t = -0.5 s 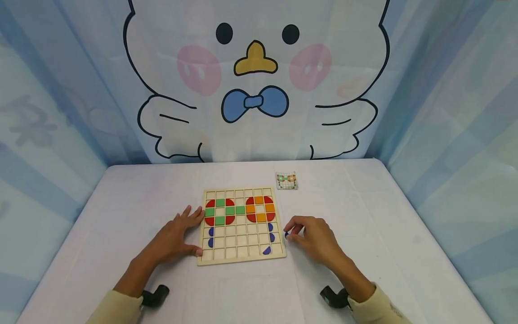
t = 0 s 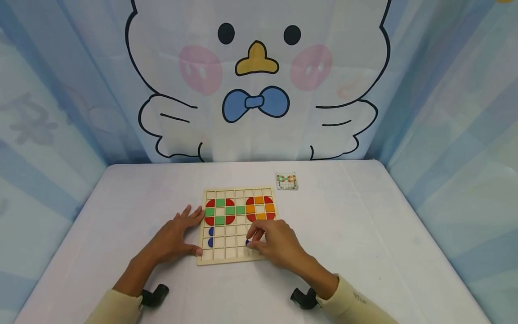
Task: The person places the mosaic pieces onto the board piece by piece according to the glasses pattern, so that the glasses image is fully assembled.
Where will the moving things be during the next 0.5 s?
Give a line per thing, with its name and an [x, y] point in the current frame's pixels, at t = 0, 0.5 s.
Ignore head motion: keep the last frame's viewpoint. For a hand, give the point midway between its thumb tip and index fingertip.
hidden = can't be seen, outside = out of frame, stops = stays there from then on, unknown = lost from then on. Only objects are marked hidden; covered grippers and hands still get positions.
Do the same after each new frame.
blue semicircle mosaic piece: [247, 242] [218, 250]
right hand: [249, 242] [220, 248]

